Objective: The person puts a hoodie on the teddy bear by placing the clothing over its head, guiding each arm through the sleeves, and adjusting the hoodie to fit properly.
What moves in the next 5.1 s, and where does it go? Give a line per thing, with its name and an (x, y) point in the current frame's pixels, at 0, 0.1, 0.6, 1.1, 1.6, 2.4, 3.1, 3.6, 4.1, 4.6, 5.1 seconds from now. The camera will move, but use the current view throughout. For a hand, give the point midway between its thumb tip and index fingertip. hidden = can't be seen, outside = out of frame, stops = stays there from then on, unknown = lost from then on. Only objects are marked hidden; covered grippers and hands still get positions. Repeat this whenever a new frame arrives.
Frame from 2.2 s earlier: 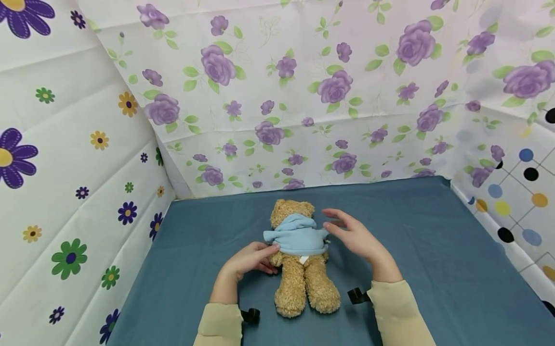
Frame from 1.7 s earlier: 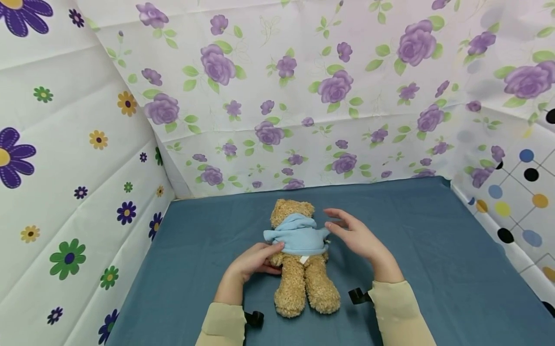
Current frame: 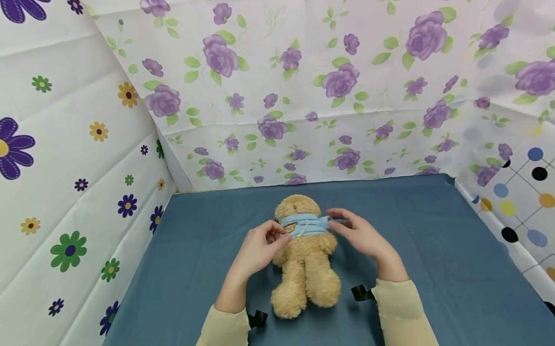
light blue toy hoodie: (305, 226) (310, 224) (305, 222) (310, 223) (314, 231) (319, 233) (318, 233) (316, 233) stops
left hand: (286, 235) (287, 235) (293, 235) (300, 228) (309, 224) (317, 233) (314, 233) stops
right hand: (323, 216) (328, 216) (325, 228) (319, 231) (317, 245) (326, 245) (320, 241) (323, 244) (319, 243) (331, 226) (326, 234)

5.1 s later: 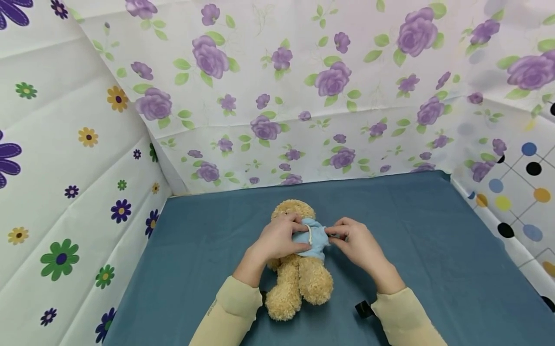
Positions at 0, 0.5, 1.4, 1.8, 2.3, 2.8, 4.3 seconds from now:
right hand: (321, 234) (318, 236) (328, 231) (324, 234) (333, 230) (329, 233) (336, 233)

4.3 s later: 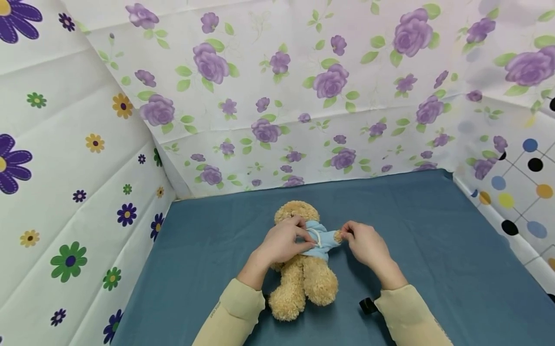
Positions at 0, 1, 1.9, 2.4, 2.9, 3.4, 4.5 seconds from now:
light blue toy hoodie: (317, 239) (297, 236) stops
left hand: (310, 244) (269, 242) (280, 241) (282, 243) (285, 246) (288, 251) (282, 244)
right hand: (337, 233) (306, 231) (298, 238) stops

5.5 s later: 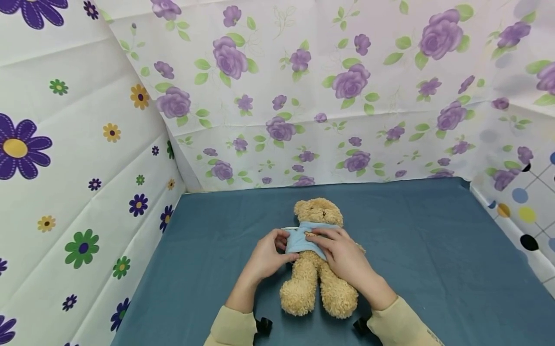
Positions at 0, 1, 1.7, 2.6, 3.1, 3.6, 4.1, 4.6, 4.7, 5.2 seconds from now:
left hand: (291, 243) (281, 248) (282, 238) (275, 231) (283, 234) (277, 230) (280, 237) (283, 236) (283, 234) (278, 229)
right hand: (309, 241) (308, 243) (309, 246) (311, 242) (312, 244) (318, 248) stops

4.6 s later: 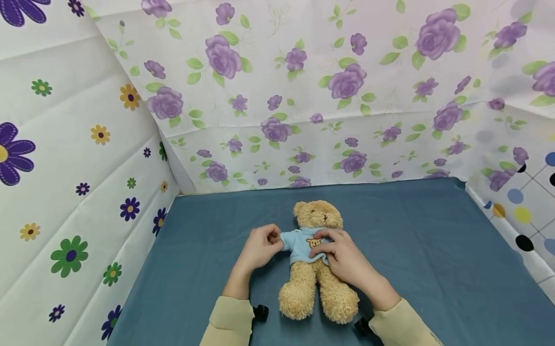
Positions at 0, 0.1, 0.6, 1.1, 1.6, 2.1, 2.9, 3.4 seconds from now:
left hand: (279, 238) (279, 237) (274, 232) (282, 239) (297, 269) (296, 264) (293, 256) (291, 254)
right hand: (316, 252) (315, 252) (316, 252) (312, 251) (329, 269) (323, 265) (326, 262) (323, 260)

